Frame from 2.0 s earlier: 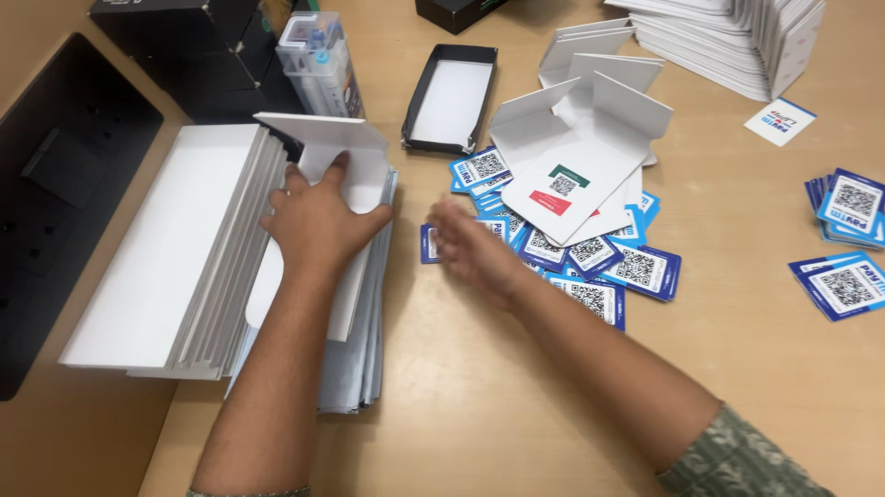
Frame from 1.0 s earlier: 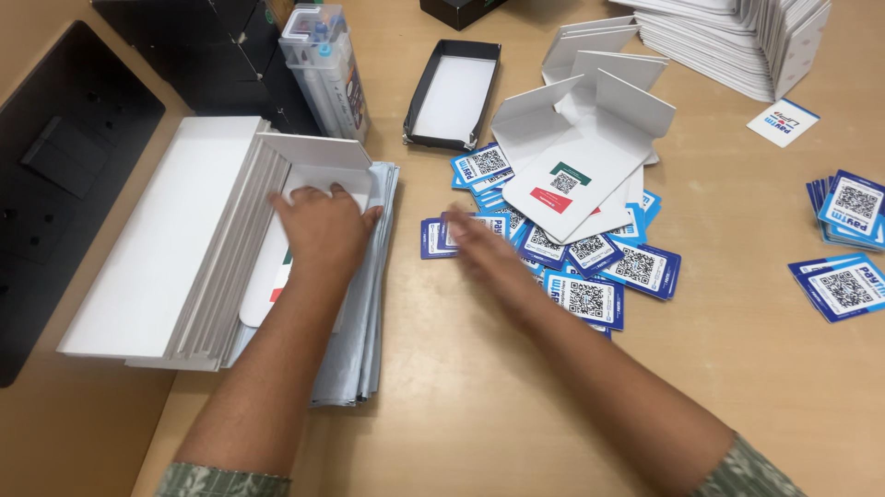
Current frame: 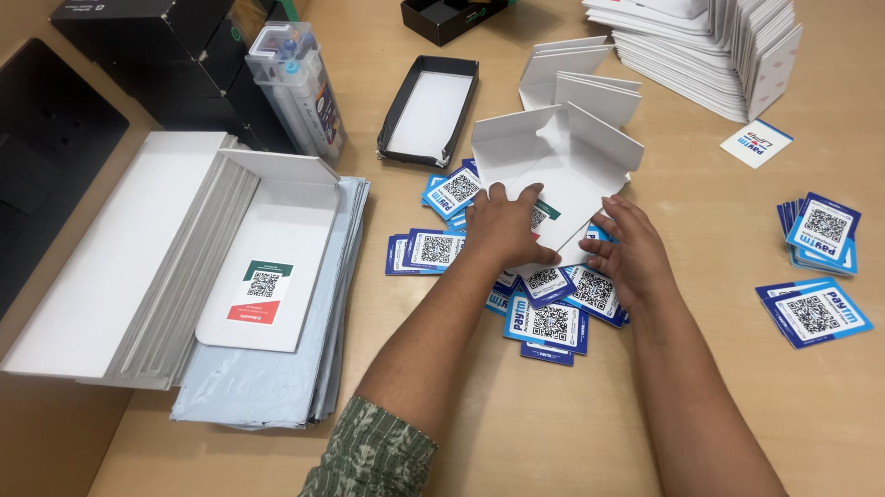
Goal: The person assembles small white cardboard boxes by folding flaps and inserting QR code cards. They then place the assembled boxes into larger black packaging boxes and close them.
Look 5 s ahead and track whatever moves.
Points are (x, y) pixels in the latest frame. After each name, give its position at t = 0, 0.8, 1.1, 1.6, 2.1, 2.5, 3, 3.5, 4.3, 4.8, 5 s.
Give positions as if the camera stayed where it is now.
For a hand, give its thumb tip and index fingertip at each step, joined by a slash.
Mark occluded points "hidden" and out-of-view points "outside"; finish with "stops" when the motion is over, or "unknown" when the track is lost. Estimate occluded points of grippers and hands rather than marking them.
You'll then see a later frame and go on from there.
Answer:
bunch of white folded cardboard QR stands: (543, 179) (531, 190) (533, 177) (512, 204) (481, 203) (503, 221) (513, 196) (533, 188) (532, 213) (527, 207) (527, 207)
left hand: (556, 268)/(537, 187) (548, 261)/(495, 180) (558, 239)/(496, 171) (501, 227)/(443, 197) (471, 219)/(457, 207) (486, 227)/(453, 199) (486, 203)/(461, 194) (486, 195)/(475, 171) (476, 205)/(457, 182) (454, 199)/(448, 197) (463, 208)/(449, 194)
right hand: (610, 202)/(606, 199) (565, 235)/(591, 198) (577, 221)/(585, 205) (519, 279)/(516, 246) (612, 137)/(640, 88) (599, 118)/(605, 109) (587, 108)/(601, 91) (633, 131)/(620, 87) (591, 251)/(624, 162) (585, 256)/(643, 148) (571, 266)/(642, 151)

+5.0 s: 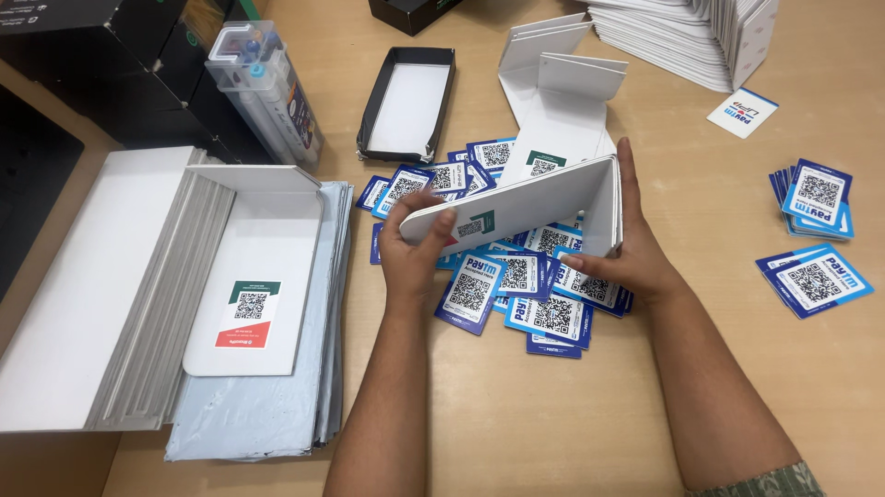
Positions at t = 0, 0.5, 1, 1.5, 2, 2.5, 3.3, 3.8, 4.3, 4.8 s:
bunch of white folded cardboard QR stands: (516, 207) (514, 197) (409, 211) (286, 318) (247, 291) (252, 278) stops
bunch of white folded cardboard QR stands: (561, 135) (561, 135) (561, 135) (561, 135) (561, 135) (561, 135) (561, 135) (559, 147) (553, 149) (541, 150)
left hand: (450, 212)/(434, 198) (464, 206)/(383, 151) (462, 266)/(481, 149) (351, 317)/(311, 220) (314, 278)/(247, 216) (321, 260)/(261, 213) (412, 259)/(387, 257) (572, 174)/(519, 126) (562, 146)/(518, 110) (553, 160)/(521, 135)
right hand: (564, 263)/(626, 141) (571, 227)/(623, 123) (466, 123)/(460, 128) (370, 180)/(329, 206) (339, 199)/(328, 218) (328, 203)/(337, 215) (465, 191)/(472, 171) (600, 161)/(636, 137) (607, 134)/(592, 144) (577, 148)/(575, 158)

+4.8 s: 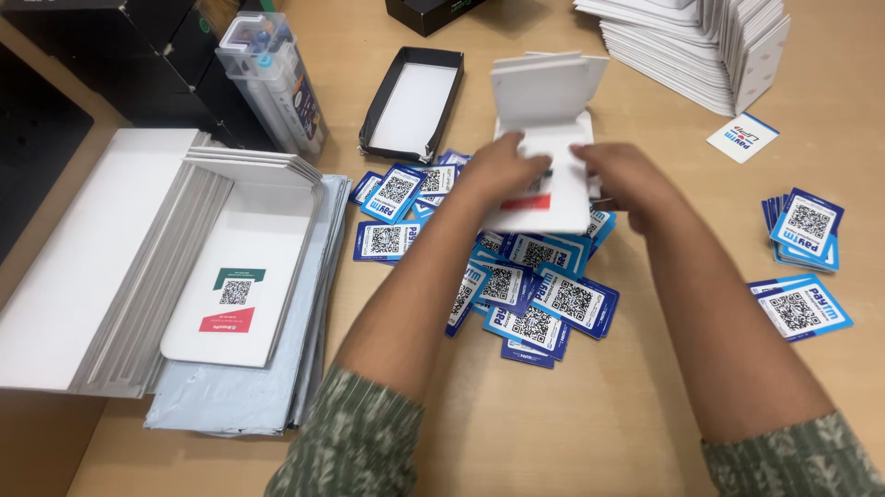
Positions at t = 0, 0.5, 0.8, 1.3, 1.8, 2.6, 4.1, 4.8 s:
bunch of white folded cardboard QR stands: (542, 149) (487, 214) (471, 227) (485, 227) (496, 220) (509, 204) (467, 187) (457, 195)
left hand: (551, 159)/(522, 133) (494, 217)/(476, 186) (505, 259)/(463, 210) (513, 277)/(476, 183) (518, 282)/(477, 199) (512, 268)/(490, 181) (448, 206)/(442, 204) (441, 210)/(430, 206)
right hand: (575, 148)/(574, 159) (524, 193)/(525, 196) (526, 213)/(515, 213) (532, 207)/(525, 206) (540, 203)/(562, 191) (539, 185)/(513, 175) (537, 191)/(555, 179) (512, 234)/(598, 168)

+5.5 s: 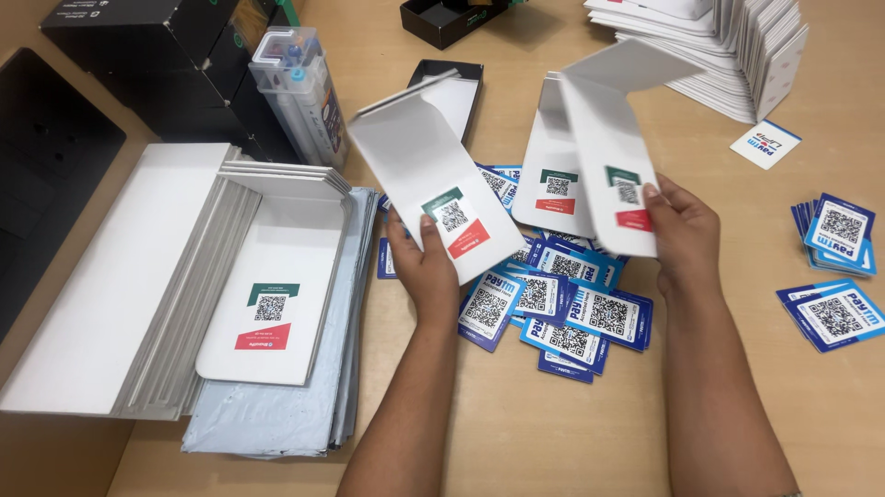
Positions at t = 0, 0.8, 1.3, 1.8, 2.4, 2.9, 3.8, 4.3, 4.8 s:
bunch of white folded cardboard QR stands: (434, 184) (501, 190) (503, 194) (502, 193) (501, 198) (511, 183) (551, 184) (461, 208) (321, 305)
left hand: (426, 219)/(400, 196) (489, 225)/(435, 197) (464, 224)/(439, 196) (464, 222)/(441, 195) (470, 219)/(473, 209) (486, 216)/(471, 154) (498, 199)/(526, 150) (520, 275)/(511, 170) (388, 317)/(351, 218)
right hand: (646, 191)/(645, 174) (566, 213)/(571, 190) (562, 215)/(562, 192) (557, 215)/(557, 193) (550, 221)/(550, 201) (591, 205)/(638, 177) (593, 210)/(603, 193) (559, 152)/(568, 152) (423, 197)/(432, 150)

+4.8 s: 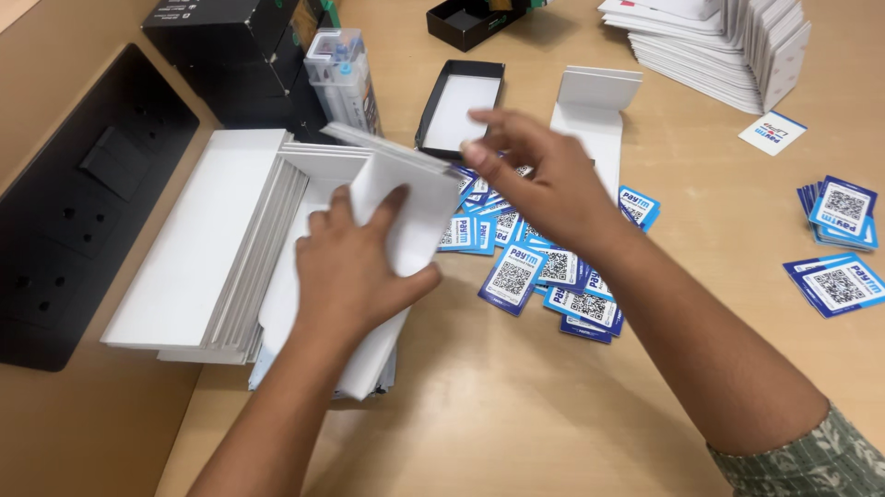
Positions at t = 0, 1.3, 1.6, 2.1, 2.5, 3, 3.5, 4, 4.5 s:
bunch of white folded cardboard QR stands: (373, 262) (324, 245) stops
bunch of white folded cardboard QR stands: (588, 138) (588, 138) (588, 138) (588, 138) (588, 138) (600, 159) (589, 175) (544, 184) (493, 179)
left hand: (432, 274)/(400, 187) (383, 243)/(337, 208) (381, 242)/(334, 209) (432, 250)/(389, 264) (559, 210)/(534, 169) (611, 222)/(571, 193) (578, 230)/(560, 200) (535, 238)/(513, 204) (499, 232)/(483, 218)
right hand: (472, 158)/(476, 122) (399, 291)/(385, 241) (402, 266)/(401, 220) (492, 233)/(500, 198) (589, 210)/(625, 178) (618, 186)/(647, 163) (596, 205)/(608, 166) (583, 207)/(611, 162) (568, 202)/(599, 168)

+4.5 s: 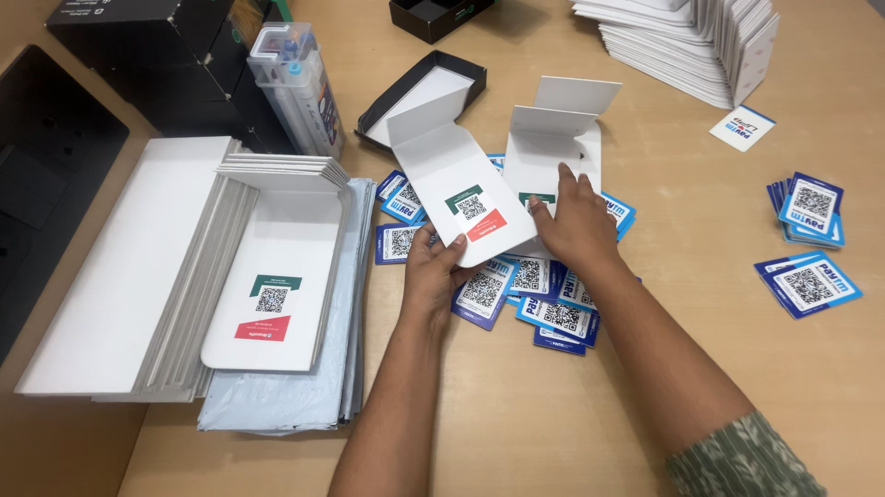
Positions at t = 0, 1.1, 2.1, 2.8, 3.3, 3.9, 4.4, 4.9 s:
bunch of white folded cardboard QR stands: (455, 179) (493, 176) (505, 177) (489, 188) (506, 185) (507, 188) (478, 177) (509, 192)
left hand: (463, 236)/(447, 220) (476, 235)/(468, 209) (471, 223)/(467, 199) (467, 224)/(456, 200) (472, 217)/(474, 203) (470, 221)/(471, 205) (427, 219)/(428, 193) (453, 222)/(453, 199)
right hand: (534, 201)/(567, 165) (572, 165)/(610, 149) (556, 167)/(580, 139) (602, 111)/(622, 65) (615, 100)/(628, 79) (630, 80)/(640, 76) (623, 81)/(633, 78) (594, 115)/(602, 113)

